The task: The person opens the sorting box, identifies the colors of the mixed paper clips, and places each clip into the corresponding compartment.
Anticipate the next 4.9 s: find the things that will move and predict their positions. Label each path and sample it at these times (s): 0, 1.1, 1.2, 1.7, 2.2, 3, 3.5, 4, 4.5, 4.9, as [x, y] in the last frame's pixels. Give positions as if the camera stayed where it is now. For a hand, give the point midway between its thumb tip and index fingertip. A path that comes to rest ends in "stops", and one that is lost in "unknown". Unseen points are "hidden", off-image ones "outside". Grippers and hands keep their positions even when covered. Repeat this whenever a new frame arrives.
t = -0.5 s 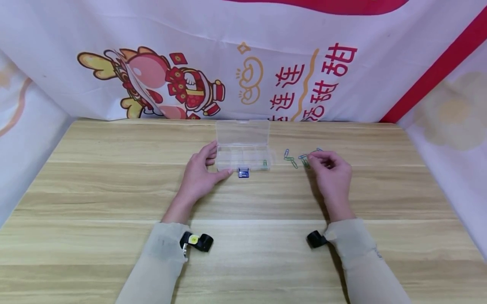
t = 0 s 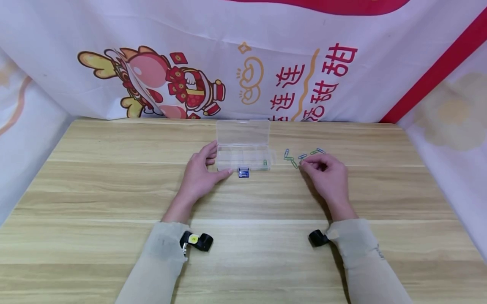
green paper clip: [294, 165] [293, 164] [294, 164] [289, 159] [269, 157] [266, 159] [264, 164] stops
right hand: [299, 161] [295, 165] [295, 165] [289, 161] [271, 158] [269, 160] stops

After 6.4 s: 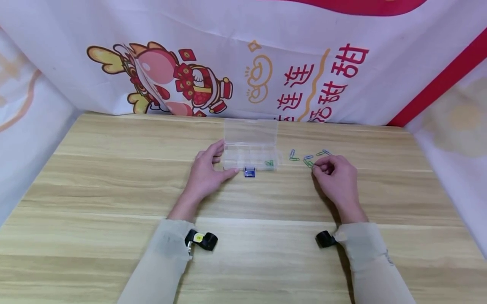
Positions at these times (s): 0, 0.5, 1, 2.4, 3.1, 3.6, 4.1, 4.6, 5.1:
green paper clip: [310, 163] [310, 163] [314, 155] [272, 162] stops
right hand: [312, 165] [312, 163] [315, 156] [275, 163] [273, 163] [273, 163] [310, 151] [314, 153] [306, 163]

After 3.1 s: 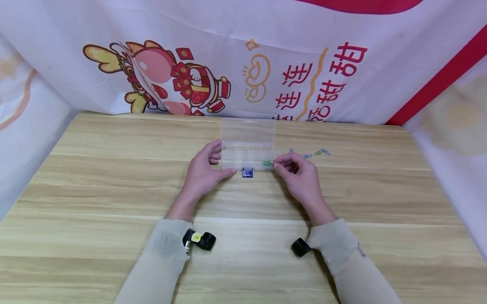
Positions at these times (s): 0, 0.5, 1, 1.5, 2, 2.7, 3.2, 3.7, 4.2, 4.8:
right hand: [271, 162] [271, 162] [309, 150] [313, 153] [305, 162] stops

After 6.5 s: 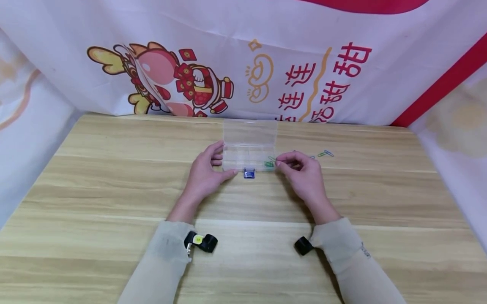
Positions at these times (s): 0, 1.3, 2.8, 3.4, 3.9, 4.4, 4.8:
green paper clip: [296, 160] [296, 160] [296, 159] [298, 156] [292, 155] [281, 157] [276, 159]
right hand: [274, 161] [308, 156] [298, 160] [300, 158] [293, 155] [284, 157] [278, 159]

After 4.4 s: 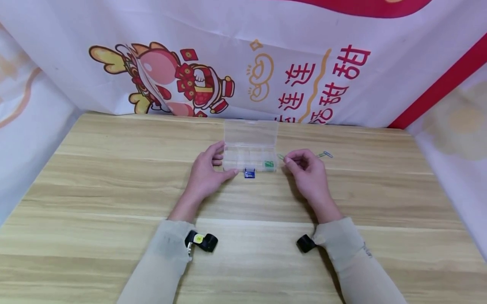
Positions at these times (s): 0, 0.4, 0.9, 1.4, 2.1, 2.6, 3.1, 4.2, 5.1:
green paper clip: [281, 157] [275, 159] [269, 164] [269, 164] [269, 164] [269, 164] hidden hidden hidden
blue paper clip: [328, 154] [328, 154] [328, 154] [328, 154] [328, 154] [326, 153] [326, 154] [330, 148] [275, 150]
right hand: [283, 157] [278, 159] [276, 161] [286, 157] [330, 151] [328, 154] [328, 156] [330, 148] [277, 151]

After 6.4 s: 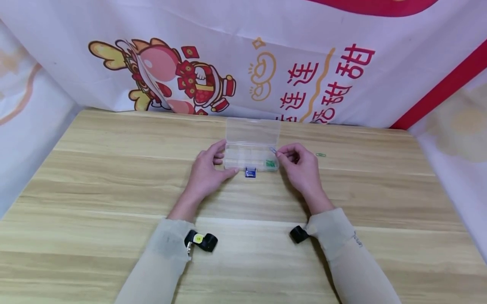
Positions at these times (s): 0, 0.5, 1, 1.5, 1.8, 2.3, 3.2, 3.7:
right hand: [276, 152] [275, 152] [285, 149] [310, 145] [313, 150] [311, 156] [311, 158] [309, 153]

